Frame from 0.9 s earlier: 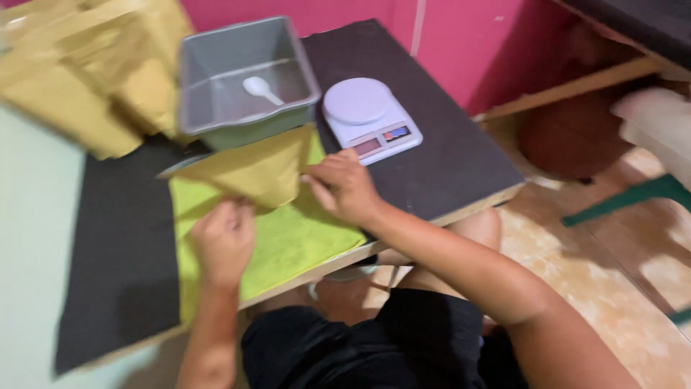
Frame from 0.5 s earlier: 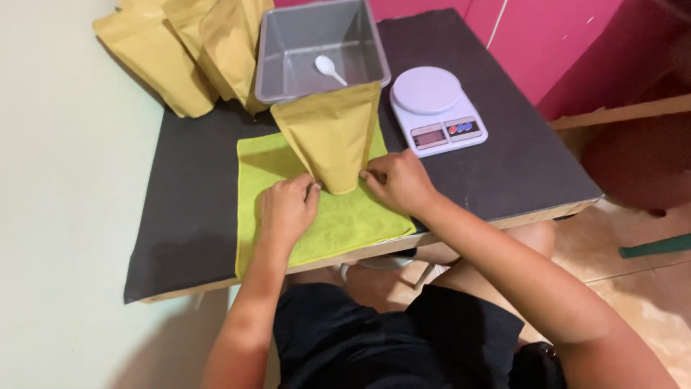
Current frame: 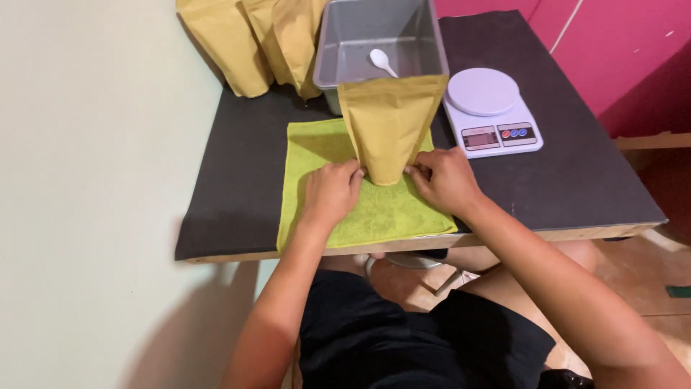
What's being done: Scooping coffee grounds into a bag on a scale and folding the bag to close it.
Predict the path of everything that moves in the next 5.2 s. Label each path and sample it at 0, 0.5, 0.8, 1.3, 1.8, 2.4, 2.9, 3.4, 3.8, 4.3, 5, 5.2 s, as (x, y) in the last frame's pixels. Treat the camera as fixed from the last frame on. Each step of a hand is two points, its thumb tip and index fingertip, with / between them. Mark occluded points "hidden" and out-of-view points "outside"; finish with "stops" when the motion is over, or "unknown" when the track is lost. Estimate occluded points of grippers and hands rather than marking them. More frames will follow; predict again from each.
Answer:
yellow-brown kraft stand-up pouch: (389, 128) (384, 128) (382, 114) (386, 130) (387, 132) (401, 127) (373, 127) (389, 134) (394, 121) (390, 129) stops
right hand: (410, 171)/(416, 173) (409, 173)/(418, 177) (413, 163)/(415, 164) (410, 173)/(419, 177) (409, 173)/(422, 180) (407, 171)/(415, 167) (411, 163)/(412, 160) (408, 229)/(412, 229) (415, 269)/(426, 261) (437, 277)/(459, 247) (441, 273)/(461, 248) (438, 270)/(459, 244)

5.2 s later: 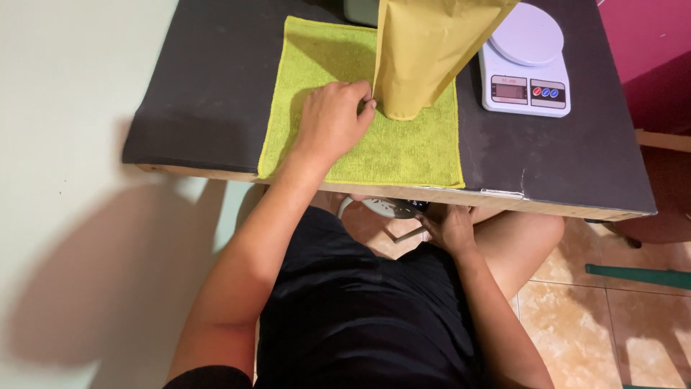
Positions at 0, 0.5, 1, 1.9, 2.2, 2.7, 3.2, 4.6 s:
right hand: (416, 219)/(442, 197) (405, 227)/(421, 200) (410, 224)/(431, 203) (411, 219)/(431, 204) (411, 219)/(431, 206) (411, 219)/(432, 211) (409, 222)/(422, 201) (412, 220)/(438, 204)

